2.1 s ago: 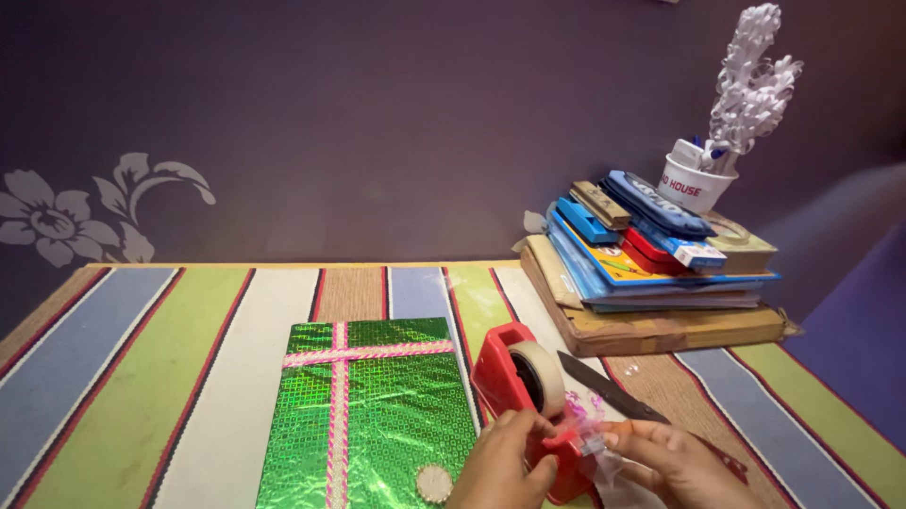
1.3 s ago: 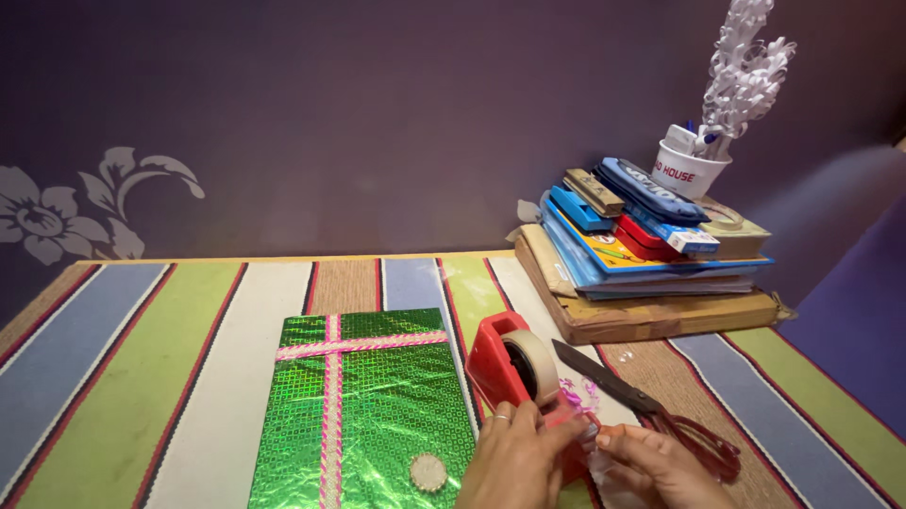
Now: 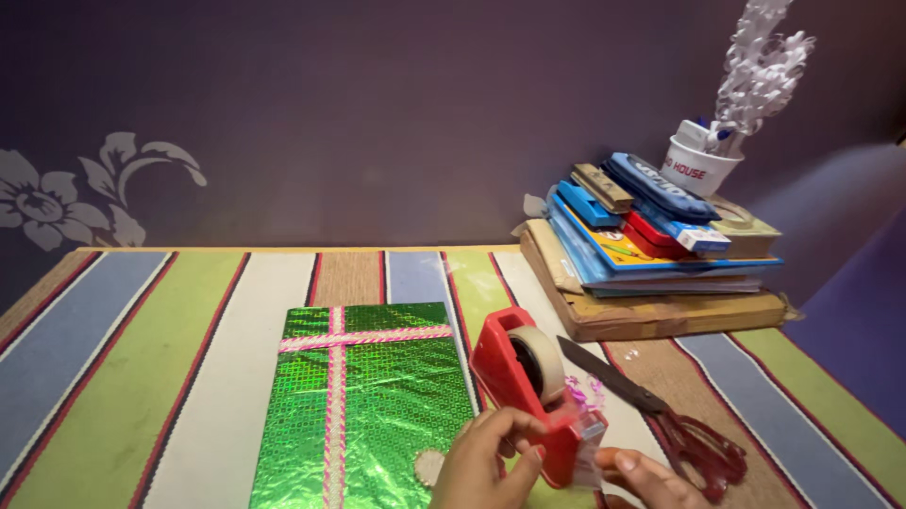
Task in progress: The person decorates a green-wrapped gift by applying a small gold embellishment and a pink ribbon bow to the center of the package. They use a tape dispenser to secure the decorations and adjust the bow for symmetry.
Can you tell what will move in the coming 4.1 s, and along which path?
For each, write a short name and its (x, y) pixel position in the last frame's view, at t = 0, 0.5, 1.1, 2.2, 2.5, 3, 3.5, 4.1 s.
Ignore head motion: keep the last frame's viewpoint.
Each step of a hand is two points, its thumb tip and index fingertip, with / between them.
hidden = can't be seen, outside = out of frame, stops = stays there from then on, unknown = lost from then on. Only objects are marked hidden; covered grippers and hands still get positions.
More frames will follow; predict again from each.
piece of clear tape: (587, 464) (525, 434) (522, 451) (511, 474) (502, 484) (501, 487) hidden hidden
left hand: (535, 457)/(538, 432) (507, 461)/(507, 434) (504, 467)/(496, 454) (496, 486)/(485, 461) (492, 494)/(483, 443) (482, 480)/(482, 455) (483, 489)/(486, 459) (483, 481)/(498, 467)
right hand: (629, 457)/(611, 461) (573, 438)/(537, 432) (555, 442)/(525, 436) (529, 462)/(530, 452) (520, 473)/(518, 464) (532, 487)/(516, 481) (527, 493)/(521, 470) (502, 473)/(532, 436)

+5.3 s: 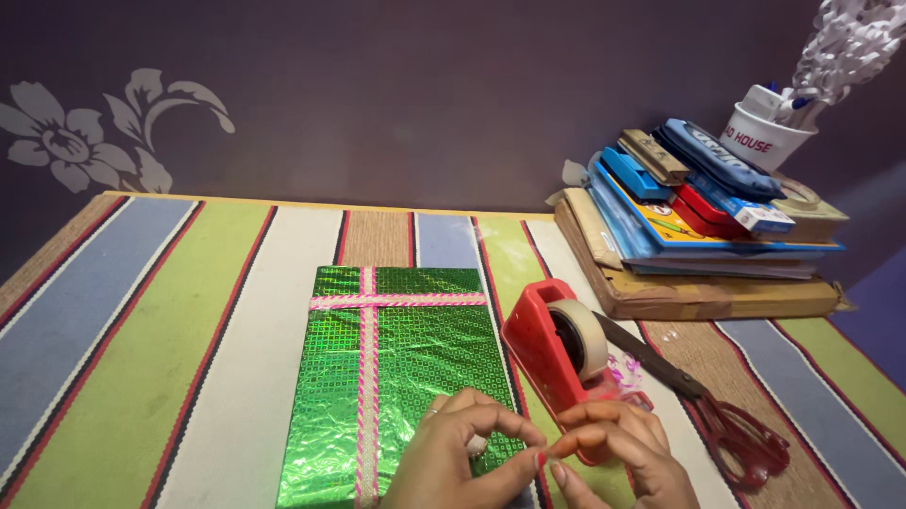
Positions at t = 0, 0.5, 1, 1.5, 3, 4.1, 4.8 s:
piece of clear tape: (545, 458) (537, 443) (529, 441) (488, 434) hidden hidden hidden
left hand: (536, 465)/(532, 444) (524, 441)/(520, 440) (513, 439)/(515, 437) (453, 405)/(453, 389) (456, 435)/(460, 419) (459, 425)/(455, 405) (465, 423)/(455, 399)
right hand: (562, 472)/(563, 453) (580, 446)/(568, 418) (548, 447)/(549, 437) (506, 436)/(504, 439) (500, 450)/(486, 418) (481, 456)/(476, 412) (481, 452)/(486, 406)

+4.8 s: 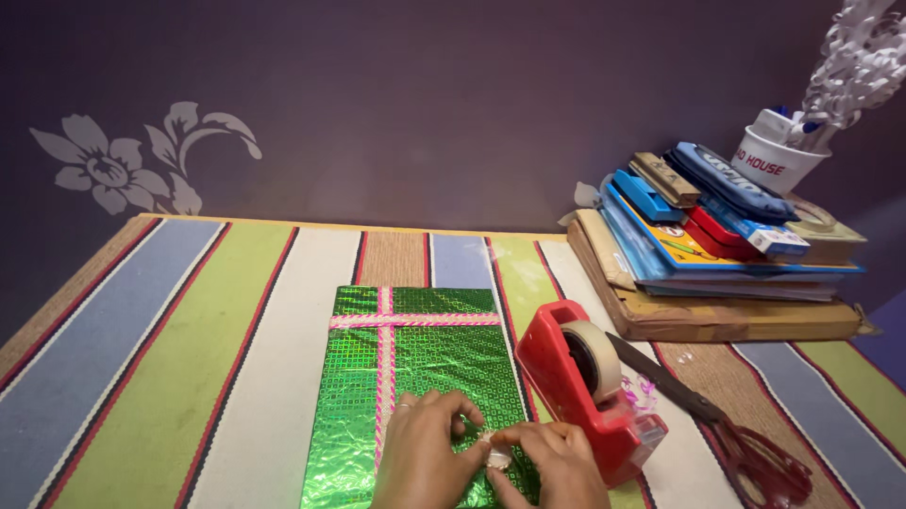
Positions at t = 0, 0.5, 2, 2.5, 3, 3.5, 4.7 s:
small round gold embellishment: (497, 455) (502, 453) (514, 472) stops
left hand: (482, 449)/(471, 424) (485, 435)/(478, 415) (491, 461)/(482, 467) (494, 454)/(489, 451) (501, 453)/(494, 459) (502, 447)/(498, 455) (503, 458)/(490, 470)
right hand: (497, 479)/(502, 432) (504, 477)/(508, 434) (534, 472)/(539, 438) (540, 476)/(531, 447) (536, 473)/(525, 443) (530, 468)/(536, 446) (525, 481)/(524, 455)

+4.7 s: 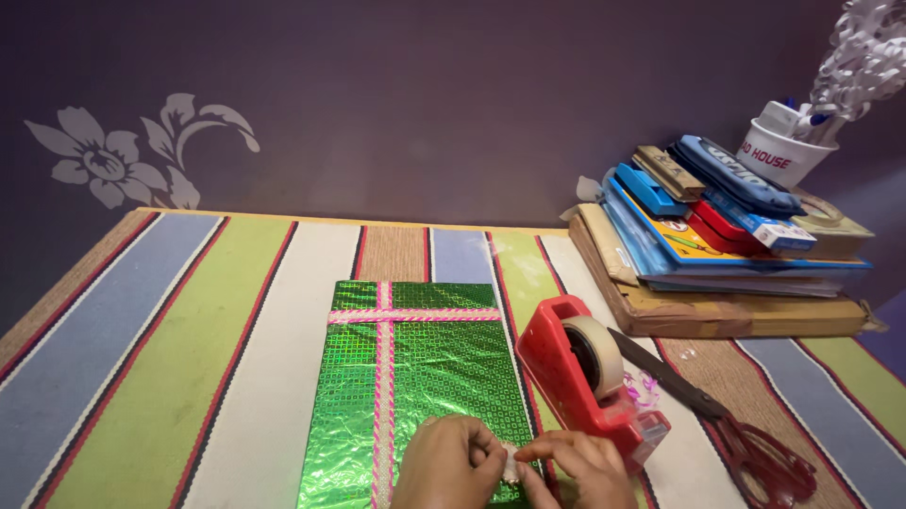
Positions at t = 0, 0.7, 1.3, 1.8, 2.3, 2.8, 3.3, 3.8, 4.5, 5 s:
small round gold embellishment: (510, 465) (508, 464) (507, 462) (510, 464) (509, 462) (511, 457) (516, 447) (530, 443) (563, 472) (565, 486)
left hand: (502, 451)/(489, 463) (497, 452)/(486, 451) (493, 449)/(486, 455) (493, 452)/(485, 457) (490, 452)/(487, 456) (486, 449)/(486, 451) (490, 447)/(488, 440) (491, 445)/(488, 443) (492, 450)/(491, 443) (503, 440)/(501, 434)
right hand: (525, 474)/(524, 448) (517, 476)/(521, 446) (518, 475)/(520, 447) (521, 469)/(532, 442) (509, 484)/(521, 432) (513, 479)/(524, 431) (513, 470)/(524, 413) (532, 456)/(546, 415) (555, 481)/(578, 436) (573, 484)/(584, 464)

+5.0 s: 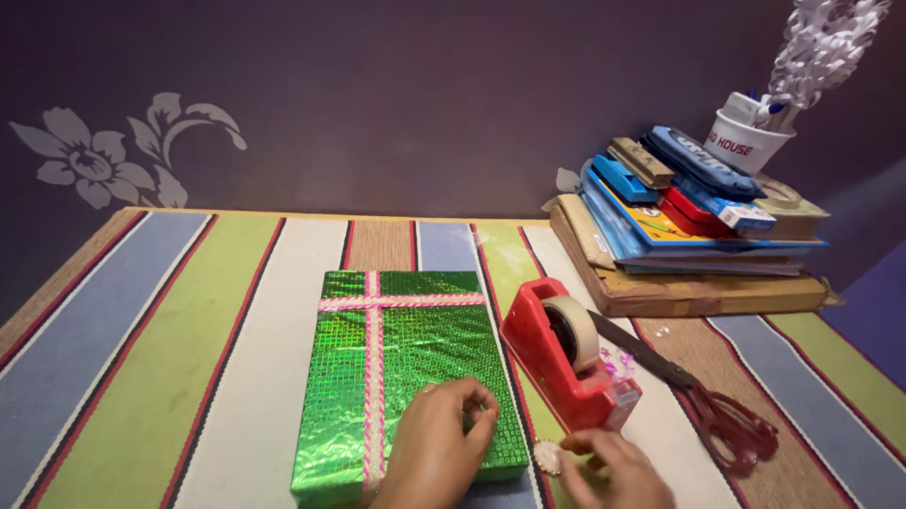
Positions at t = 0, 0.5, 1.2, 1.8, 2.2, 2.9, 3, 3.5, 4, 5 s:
left hand: (488, 415)/(486, 410) (554, 366)/(550, 370) (588, 382)/(597, 370) (576, 375)/(587, 369) (585, 402)/(600, 366) (598, 384)/(596, 369) (582, 386)/(585, 369) (577, 388)/(571, 373) (577, 390)/(562, 399) (582, 388)/(583, 397)
right hand: (557, 458)/(567, 439) (638, 379)/(641, 381) (616, 428)/(615, 387) (625, 419)/(630, 393) (624, 408)/(619, 387) (658, 388)/(664, 381) (660, 394)/(664, 389) (626, 464)/(622, 448) (653, 410)/(656, 397) (622, 365)/(627, 360)

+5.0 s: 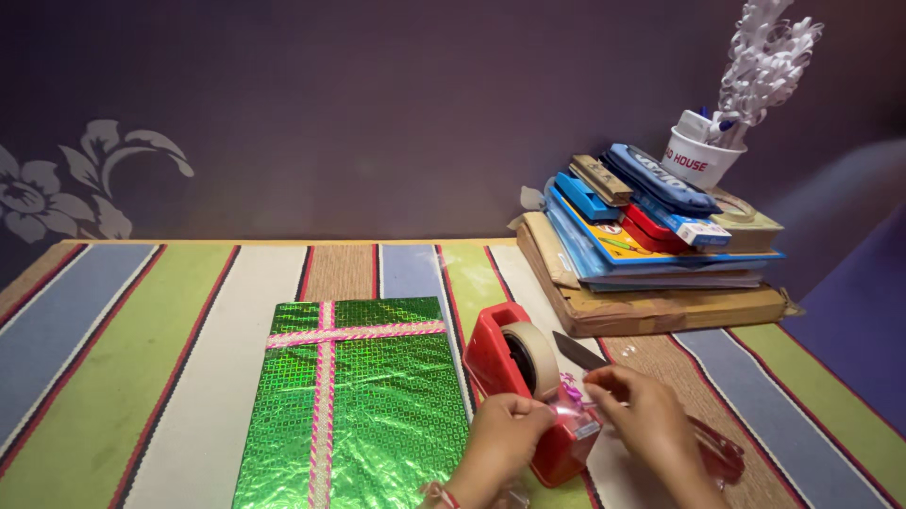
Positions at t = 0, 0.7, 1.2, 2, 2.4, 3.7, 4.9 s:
small round gold embellishment: (514, 496) (514, 496) (514, 494) (455, 384) (323, 330) (318, 317) (314, 322)
left hand: (549, 412)/(551, 421) (547, 415)/(542, 416) (512, 411)/(499, 399) (386, 338)/(385, 333) (300, 316)/(308, 322) (309, 314)/(311, 324) (314, 325)/(312, 313)
right hand: (588, 386)/(593, 380) (604, 420)/(608, 416) (532, 507)/(520, 472) (466, 414)/(472, 369) (338, 331)/(338, 332) (340, 311)/(342, 318) (332, 322)/(336, 322)

